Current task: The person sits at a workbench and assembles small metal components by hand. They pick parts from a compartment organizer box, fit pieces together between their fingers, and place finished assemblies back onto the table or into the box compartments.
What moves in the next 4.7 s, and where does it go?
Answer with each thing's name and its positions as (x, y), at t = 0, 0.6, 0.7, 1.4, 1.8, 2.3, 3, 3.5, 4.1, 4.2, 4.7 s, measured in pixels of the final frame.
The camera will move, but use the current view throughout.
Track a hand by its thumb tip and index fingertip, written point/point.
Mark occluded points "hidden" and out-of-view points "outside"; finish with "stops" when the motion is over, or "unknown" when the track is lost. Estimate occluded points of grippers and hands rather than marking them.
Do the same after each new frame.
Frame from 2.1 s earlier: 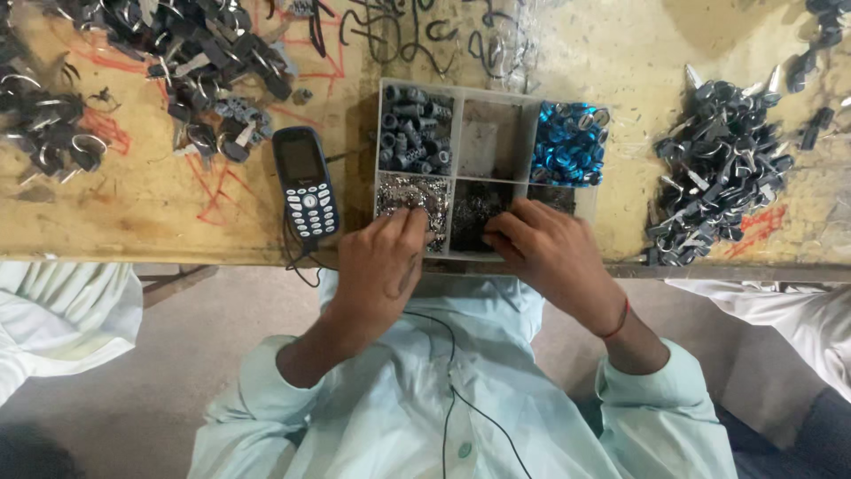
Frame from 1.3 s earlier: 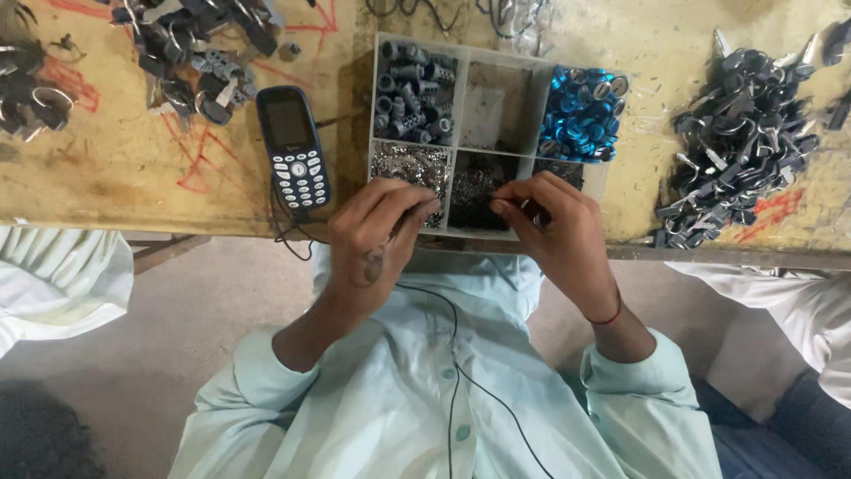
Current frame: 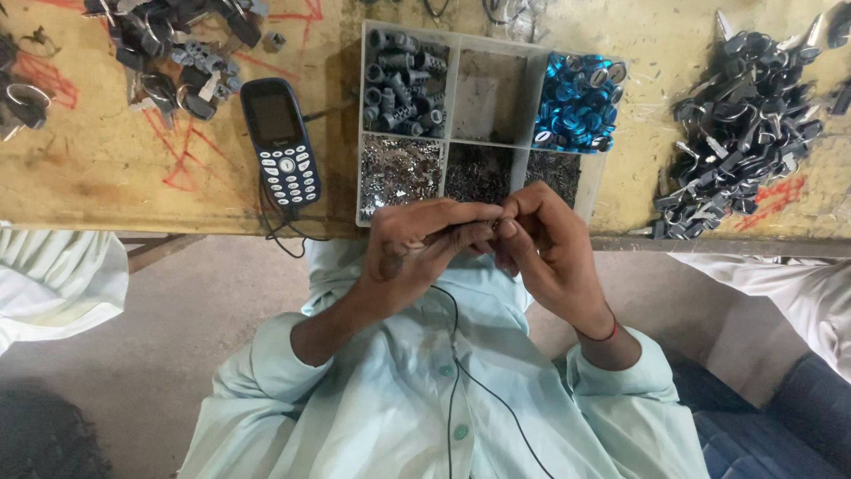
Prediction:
tiny metal plate: (496, 225) (484, 212) (470, 206) (472, 206) (488, 212) (509, 227) (490, 235) (496, 236) (508, 251) (509, 249) (490, 240)
left hand: (482, 231)/(492, 206) (471, 216)/(477, 202) (454, 208)/(459, 196) (461, 211)/(463, 199) (474, 222)/(479, 205) (488, 238)/(501, 218) (480, 245)/(482, 229) (484, 241)/(490, 230) (492, 254)/(499, 244) (492, 250)/(500, 240) (478, 248)/(487, 240)
right hand: (507, 222)/(509, 221) (508, 201)/(507, 195) (489, 208)/(486, 199) (477, 207)/(482, 196) (512, 212)/(515, 205) (508, 232)/(508, 226) (519, 226)/(524, 214) (551, 217)/(554, 210) (521, 253)/(520, 249) (522, 254)/(528, 243) (511, 223)/(511, 185)

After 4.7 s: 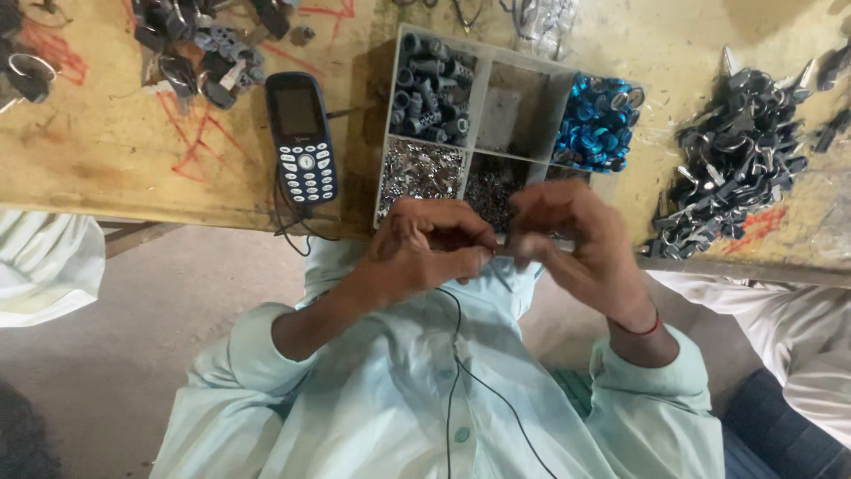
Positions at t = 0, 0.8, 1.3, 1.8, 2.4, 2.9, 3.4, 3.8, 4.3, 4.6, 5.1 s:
grey lock cylinder: hidden (506, 246) (505, 260) (504, 254) (496, 238) (489, 238) (492, 243) (495, 243) (499, 252) (504, 265) (504, 266)
left hand: (484, 256)/(491, 248) (491, 254)/(482, 253) (495, 262)/(481, 261) (487, 252)/(494, 239) (482, 226)/(476, 226) (475, 227)/(465, 229) (484, 238)/(475, 226) (486, 239)/(481, 234) (482, 264)/(476, 253) (495, 271)/(485, 262) (493, 272)/(482, 270)
right hand: (517, 233)/(521, 196) (512, 237)/(507, 220) (538, 270)/(511, 241) (504, 261)/(516, 240) (491, 248)/(512, 228) (487, 238)/(509, 230) (493, 242)/(514, 237) (493, 246)/(517, 232) (503, 251)/(518, 241) (506, 264)/(520, 247) (504, 265)/(518, 247)

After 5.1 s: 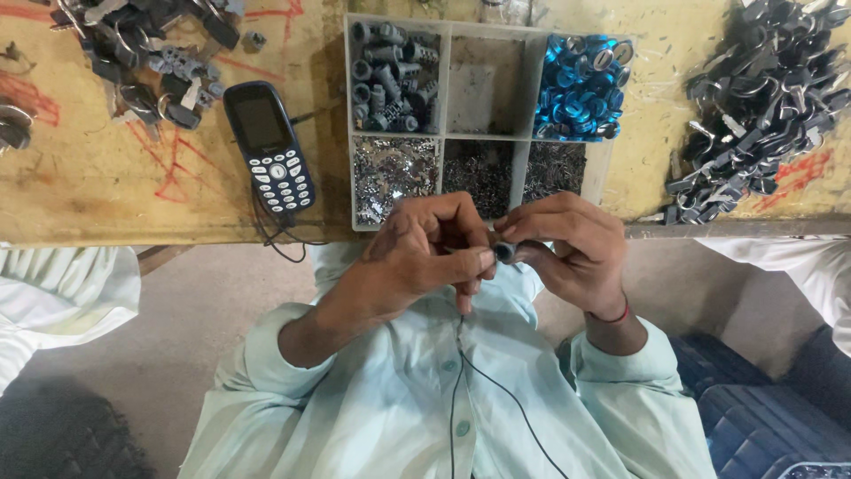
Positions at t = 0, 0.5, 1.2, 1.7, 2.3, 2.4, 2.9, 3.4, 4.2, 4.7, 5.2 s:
grey lock cylinder: (504, 250) (503, 251) (498, 247) (495, 238) (501, 235) (502, 235) (507, 233) (492, 227) (467, 216) (491, 229) (487, 241)
blue metal cap: hidden hidden hidden hidden hidden hidden (521, 233) (507, 229) (482, 220) (505, 232) (500, 243)
black-headed key: hidden hidden hidden hidden hidden hidden hidden hidden (671, 144) (555, 218) (523, 243)
left hand: (488, 260)/(479, 258) (489, 256)/(476, 251) (484, 248)/(472, 250) (485, 231)/(488, 223) (476, 227)/(478, 209) (481, 236)/(493, 222) (485, 257)/(498, 239) (484, 253)/(500, 222) (475, 229)/(482, 203) (488, 233)/(504, 212) (487, 252)/(506, 225)
right hand: (505, 249)/(516, 230) (504, 245)/(518, 228) (499, 246)/(512, 228) (507, 249)/(517, 233) (547, 141)/(560, 136) (558, 125)/(568, 135) (534, 232)/(526, 218) (493, 238)/(503, 215) (651, 138)/(660, 134) (573, 209)/(586, 191) (542, 234)/(543, 221)

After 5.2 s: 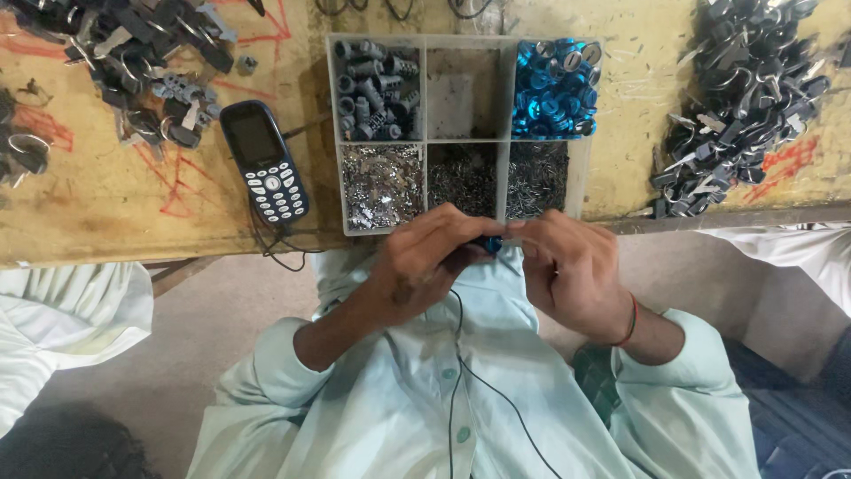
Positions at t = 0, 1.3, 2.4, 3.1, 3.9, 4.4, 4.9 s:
grey lock cylinder: (479, 243) (609, 142) stops
blue metal cap: (492, 245) (600, 130) stops
black-headed key: (513, 242) (615, 179) stops
tiny metal plate: hidden hidden (482, 200) (483, 205) (494, 208) (483, 207) (483, 227)
left hand: (481, 254)/(495, 226) (422, 210)/(415, 200) (473, 209)/(474, 188) (474, 211)/(475, 190) (480, 215)/(483, 193) (470, 210)/(475, 199) (475, 239)/(475, 224)
right hand: (533, 234)/(531, 220) (483, 202)/(485, 189) (507, 205)/(504, 205) (504, 203)/(501, 205) (508, 203)/(494, 207) (507, 199)/(507, 186) (494, 224)/(491, 211)

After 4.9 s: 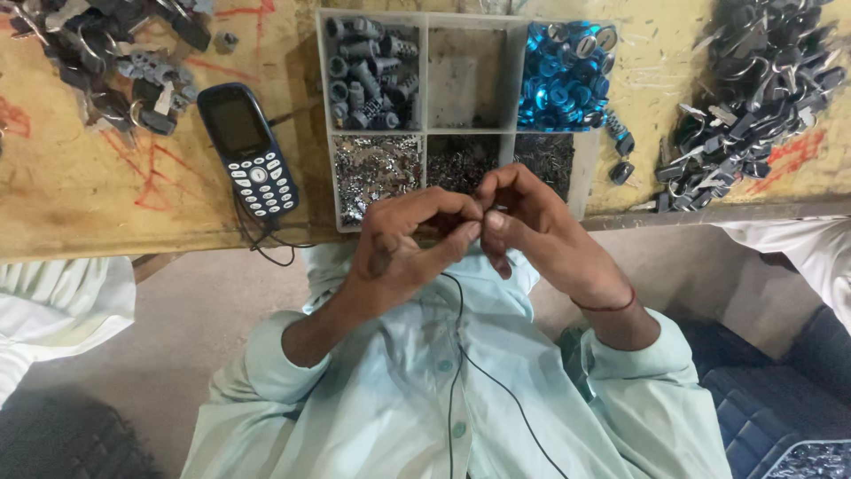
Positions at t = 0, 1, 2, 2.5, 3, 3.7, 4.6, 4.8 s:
tiny metal plate: (481, 220) (499, 223) (504, 229) (509, 241) (495, 246) hidden hidden hidden
left hand: (473, 231)/(474, 216) (483, 225)/(495, 216) (484, 234)/(490, 226) (495, 241)/(496, 230) (479, 247)/(492, 238) (463, 257)/(470, 235) (473, 234)/(470, 230) (480, 234)/(472, 229)
right hand: (494, 217)/(491, 203) (509, 230)/(523, 221) (513, 236)/(520, 227) (509, 235)/(518, 223) (494, 239)/(513, 229) (489, 239)/(503, 223) (495, 225)/(501, 192) (505, 223)/(491, 204)

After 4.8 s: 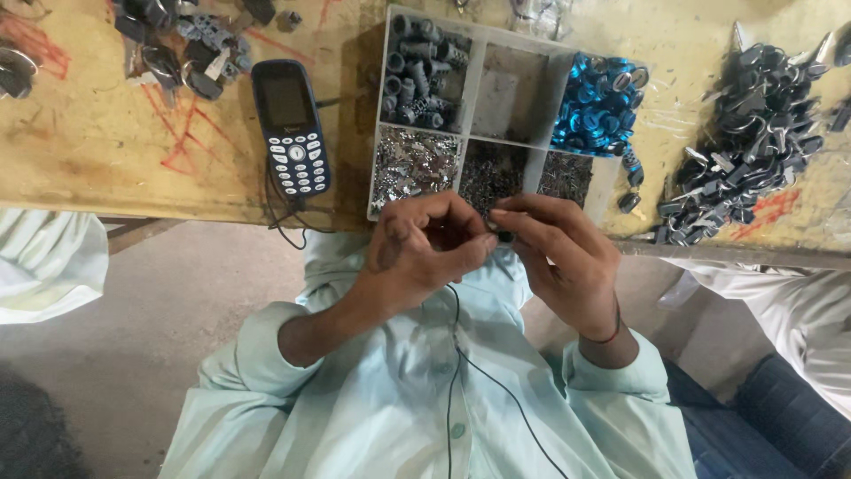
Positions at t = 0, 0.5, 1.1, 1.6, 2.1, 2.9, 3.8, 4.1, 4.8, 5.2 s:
grey lock cylinder: (504, 236) (501, 250) (508, 255) (501, 259) (496, 297) (494, 279) (495, 337) (499, 250) (501, 262) (500, 255)
blue metal cap: hidden hidden (578, 122) (513, 260) (547, 276) (505, 283) (492, 227) (511, 258) (507, 265) (509, 258)
left hand: (492, 243)/(483, 238) (490, 253)/(474, 254) (495, 266)/(497, 252) (491, 269)/(491, 247) (482, 303)/(486, 284) (489, 289)/(488, 267) (475, 335)/(477, 318) (480, 267)/(487, 257) (482, 274)/(483, 269) (485, 268)/(481, 264)
right hand: (514, 236)/(506, 216) (524, 254)/(513, 237) (580, 126)/(597, 125) (525, 273)/(529, 256) (557, 272)/(563, 261) (519, 294)/(529, 275) (505, 240)/(515, 227) (527, 268)/(518, 243) (524, 266)/(513, 253) (531, 270)/(517, 246)

